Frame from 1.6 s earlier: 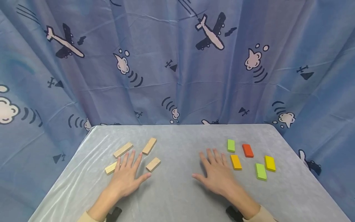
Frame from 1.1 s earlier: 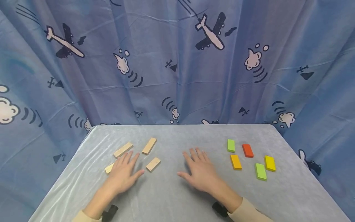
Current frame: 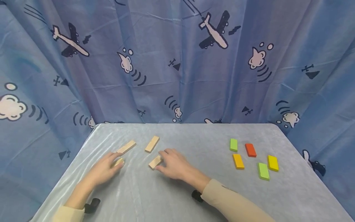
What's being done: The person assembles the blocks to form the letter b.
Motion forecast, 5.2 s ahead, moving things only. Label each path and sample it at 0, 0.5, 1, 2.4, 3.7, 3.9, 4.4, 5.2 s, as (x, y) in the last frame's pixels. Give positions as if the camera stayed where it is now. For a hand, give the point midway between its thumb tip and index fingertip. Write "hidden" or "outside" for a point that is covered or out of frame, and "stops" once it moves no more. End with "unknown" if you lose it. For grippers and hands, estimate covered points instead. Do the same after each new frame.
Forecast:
short wooden block: (156, 162) (155, 162) (155, 162) (188, 167) (193, 167) (193, 167) (191, 167) (189, 167)
pale striped wooden block: (117, 164) (118, 164) (119, 165) (119, 164) (138, 165) (143, 164) (156, 166) (175, 173)
left hand: (130, 157) (128, 162) (129, 165) (129, 164) (146, 166) (152, 166) (164, 168) (183, 175)
right hand: (163, 160) (161, 163) (161, 162) (193, 166) (199, 166) (199, 167) (197, 167) (195, 167)

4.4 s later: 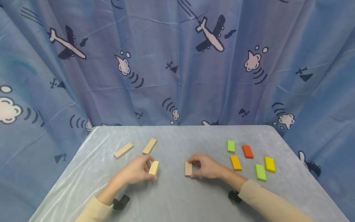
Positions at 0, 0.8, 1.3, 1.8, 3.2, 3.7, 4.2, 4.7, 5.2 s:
pale striped wooden block: (154, 168) (172, 175) (181, 182) (183, 185) (186, 186) stops
left hand: (162, 170) (181, 177) (189, 185) (190, 189) (191, 189) (190, 188) (179, 174) (165, 152) (157, 141)
right hand: (195, 169) (192, 169) (193, 169) (193, 169) (191, 171) (191, 174) (190, 176) unknown

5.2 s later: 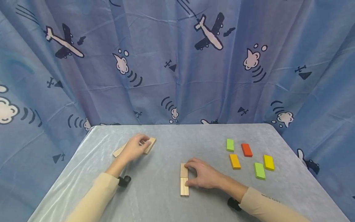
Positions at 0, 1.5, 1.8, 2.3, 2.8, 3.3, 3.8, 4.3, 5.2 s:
long wooden block: (149, 146) (151, 146) (151, 145) (156, 147) (164, 147) (172, 148) (178, 149) (182, 154) (184, 154)
left hand: (156, 140) (158, 145) (159, 144) (164, 147) (172, 148) (180, 148) (185, 149) (190, 153) (191, 153)

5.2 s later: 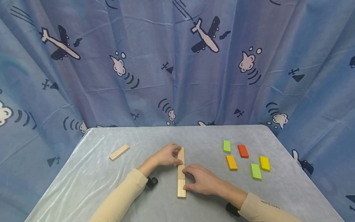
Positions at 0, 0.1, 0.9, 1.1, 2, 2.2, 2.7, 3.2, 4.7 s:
long wooden block: (119, 152) (119, 152) (119, 152) (120, 152) (121, 152) (122, 153) (123, 152) (124, 151) (159, 142)
left hand: (188, 155) (188, 154) (162, 148) (153, 146) (130, 145) (131, 147) (132, 151) (133, 149) (167, 142)

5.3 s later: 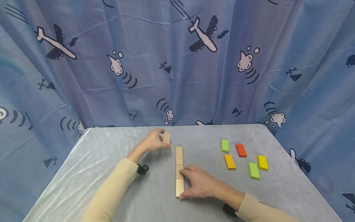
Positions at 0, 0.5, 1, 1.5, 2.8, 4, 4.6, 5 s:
long wooden block: (166, 138) (173, 137) (176, 136) (179, 138) stops
left hand: (174, 138) (180, 136) (184, 134) (186, 137) (185, 139) (186, 155) stops
right hand: (185, 183) (184, 183) (185, 182) (185, 183) (189, 179) (231, 161) (235, 163) (234, 163)

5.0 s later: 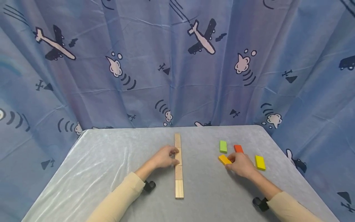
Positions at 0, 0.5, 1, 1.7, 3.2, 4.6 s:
orange block: (225, 160) (217, 158) (202, 154) (190, 154) (189, 157) (189, 157)
right hand: (233, 163) (224, 159) (209, 155) (198, 154) (200, 156) (249, 164)

